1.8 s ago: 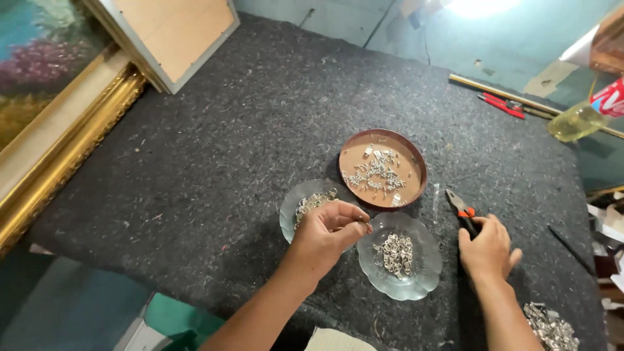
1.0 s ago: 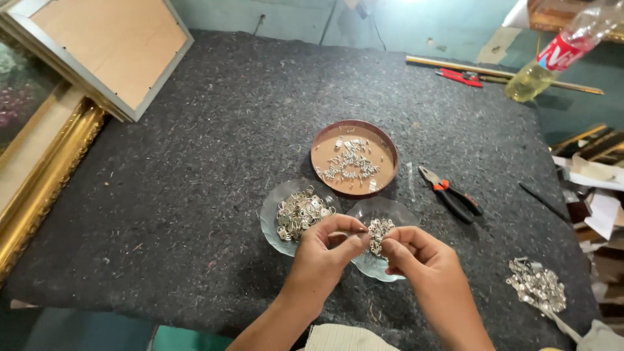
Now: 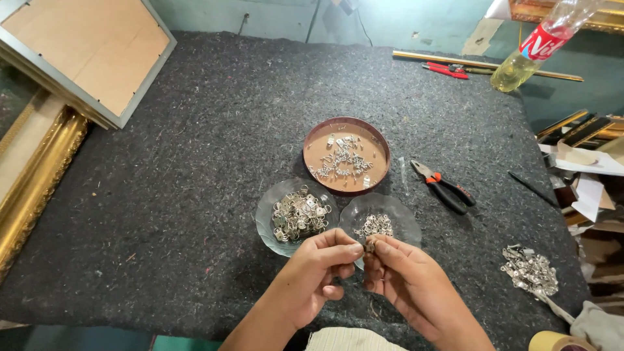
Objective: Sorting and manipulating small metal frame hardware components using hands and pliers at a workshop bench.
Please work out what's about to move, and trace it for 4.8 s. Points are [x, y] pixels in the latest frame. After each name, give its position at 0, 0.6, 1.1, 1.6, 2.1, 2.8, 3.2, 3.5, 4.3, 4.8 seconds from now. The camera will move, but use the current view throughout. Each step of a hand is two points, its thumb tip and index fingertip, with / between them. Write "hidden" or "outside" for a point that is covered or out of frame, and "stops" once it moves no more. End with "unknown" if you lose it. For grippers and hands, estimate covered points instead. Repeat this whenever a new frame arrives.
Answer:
small metal D-ring hanger: [368, 247] [376, 240] [360, 229] [375, 237] [384, 233] [387, 235] [380, 233] [379, 234] [372, 239] [366, 263]
left hand: [362, 246]/[350, 250] [370, 236]/[360, 242] [361, 219]/[355, 225] [376, 238]/[363, 239] [381, 247]/[377, 229] [382, 237]/[381, 234] [375, 236]/[373, 236] [373, 238]/[375, 238] [365, 239]/[366, 247] [363, 252]/[355, 275]
right hand: [376, 242]/[364, 246] [388, 235]/[377, 242] [379, 246]/[362, 230] [383, 238]/[374, 243] [392, 235]/[385, 245] [397, 238]/[389, 241] [387, 238]/[383, 247] [389, 238]/[384, 246] [376, 250]/[379, 240] [374, 274]/[368, 277]

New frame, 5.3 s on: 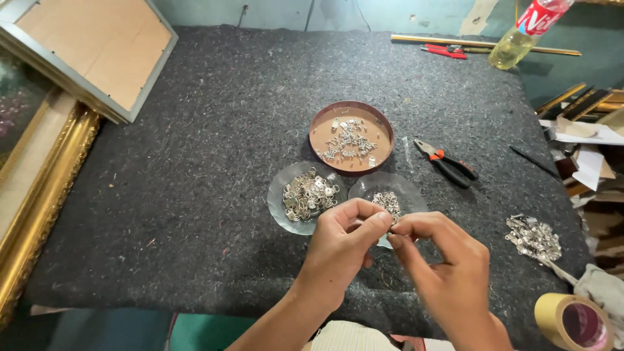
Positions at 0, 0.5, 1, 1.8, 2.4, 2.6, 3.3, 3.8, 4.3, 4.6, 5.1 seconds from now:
black and orange pliers: [441, 159] [441, 159] [441, 159] [441, 159] [441, 159] [441, 159] [441, 159] [443, 158] [458, 153] [441, 189] [410, 219]
small metal D-ring hanger: [392, 223] [397, 213] [401, 201] [405, 190] [400, 184] [400, 184] [376, 181] [364, 187] [358, 185] [383, 172] [372, 167]
left hand: [386, 216]/[388, 226] [391, 210]/[393, 219] [397, 208]/[403, 206] [396, 196]/[403, 195] [395, 183]/[397, 190] [396, 182]/[401, 189] [375, 180]/[371, 179] [366, 191]/[363, 178] [360, 184]/[355, 192] [376, 172]/[378, 171] [365, 163]/[368, 160]
right hand: [395, 234]/[398, 234] [403, 219]/[411, 211] [409, 207]/[407, 203] [411, 196]/[405, 200] [403, 194]/[400, 192] [401, 193]/[400, 190] [415, 199]/[414, 189] [436, 184]/[448, 166] [460, 155]/[459, 175] [452, 185]/[423, 190] [423, 210]/[440, 245]

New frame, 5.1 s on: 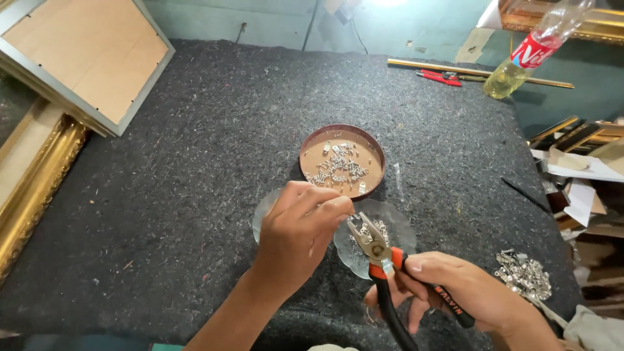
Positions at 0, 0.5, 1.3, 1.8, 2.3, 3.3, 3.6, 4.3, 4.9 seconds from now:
black and orange pliers: [390, 270] [383, 271] [414, 275] [435, 263] [437, 198] stops
small metal D-ring hanger: [352, 215] [342, 212] [338, 238] hidden hidden hidden hidden hidden hidden
left hand: [345, 210]/[348, 208] [331, 202]/[334, 206] [331, 241]/[332, 240] [339, 232]/[346, 226] [328, 233]/[331, 227] [351, 163]/[354, 174] [348, 163]/[355, 164] [359, 139]/[359, 137] [360, 143]/[362, 143]
right hand: [404, 261]/[420, 300] [392, 266]/[369, 284] [421, 269]/[401, 286] [427, 270]/[421, 279] [436, 212]/[435, 203] [431, 203]/[432, 199] stops

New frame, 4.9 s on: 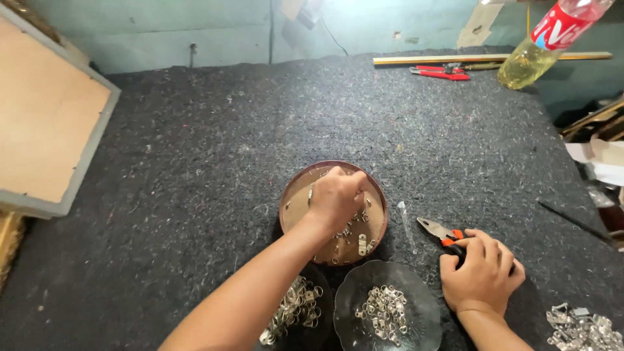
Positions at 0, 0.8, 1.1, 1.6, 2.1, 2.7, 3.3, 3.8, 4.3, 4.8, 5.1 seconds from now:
left hand: [355, 192]/[357, 193] outside/[368, 341] outside outside outside outside outside outside outside outside outside
right hand: [458, 257]/[459, 251] [466, 277]/[472, 259] [464, 342]/[455, 328] outside outside outside outside outside outside outside outside

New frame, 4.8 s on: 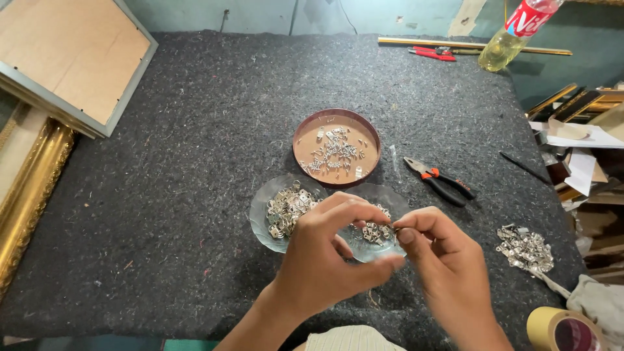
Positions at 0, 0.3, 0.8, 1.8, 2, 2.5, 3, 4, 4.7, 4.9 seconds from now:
black and orange pliers: [435, 177] [435, 177] [435, 177] [435, 177] [435, 177] [435, 177] [439, 178] [415, 231] [402, 257] [409, 253]
small metal D-ring hanger: [395, 228] [398, 232] [401, 238] [408, 241] [412, 238] [378, 201] [376, 202] [371, 203] [354, 225] [349, 225]
left hand: [393, 257]/[389, 221] [387, 253]/[392, 231] [389, 233]/[391, 235] [398, 232]/[396, 245] [411, 229]/[402, 244] [376, 203]/[373, 205] [367, 203]/[370, 207] [365, 197]/[354, 204] [347, 222]/[339, 227] [338, 219]/[339, 228]
right hand: [403, 229]/[396, 233] [409, 232]/[400, 235] [414, 237]/[409, 240] [426, 244]/[421, 238] [420, 240]/[422, 236] [432, 202]/[436, 178] [438, 182]/[439, 199] [407, 247]/[417, 241] [391, 266]/[404, 262] [399, 267]/[404, 255]

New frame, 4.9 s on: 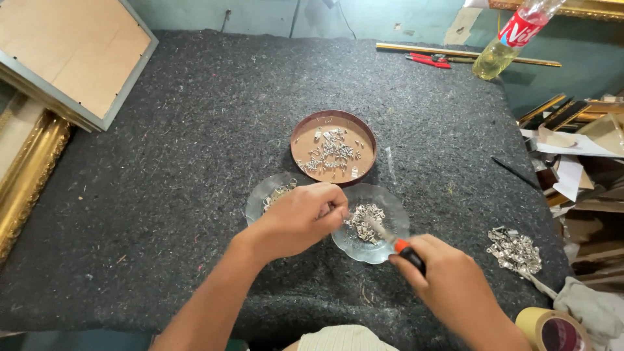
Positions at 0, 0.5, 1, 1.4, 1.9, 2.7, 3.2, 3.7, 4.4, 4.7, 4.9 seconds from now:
black and orange pliers: [405, 250] [435, 250] [434, 206] [438, 174] stops
small metal D-ring hanger: [348, 218] [362, 206] hidden hidden hidden hidden hidden hidden hidden hidden hidden
small metal D-ring hanger: hidden hidden hidden hidden hidden hidden hidden hidden [350, 164] [354, 173] [359, 184]
left hand: [337, 212]/[338, 221] [356, 204]/[361, 210] [328, 195]/[332, 191] [309, 182]/[312, 181] [323, 160]/[325, 157] [353, 151]/[349, 156] [354, 160]/[355, 169] [353, 162]/[360, 169] [344, 167]/[349, 166] [352, 178]/[352, 172] [351, 184]/[355, 180]
right hand: [395, 262]/[400, 251] [423, 252]/[444, 280] [428, 216]/[439, 210] [437, 184]/[440, 177] [436, 179]/[436, 178] [433, 178]/[436, 174] [433, 177]/[434, 174] [435, 179]/[437, 177] [433, 189]/[443, 169] [380, 176]/[374, 180] [365, 192]/[362, 194]

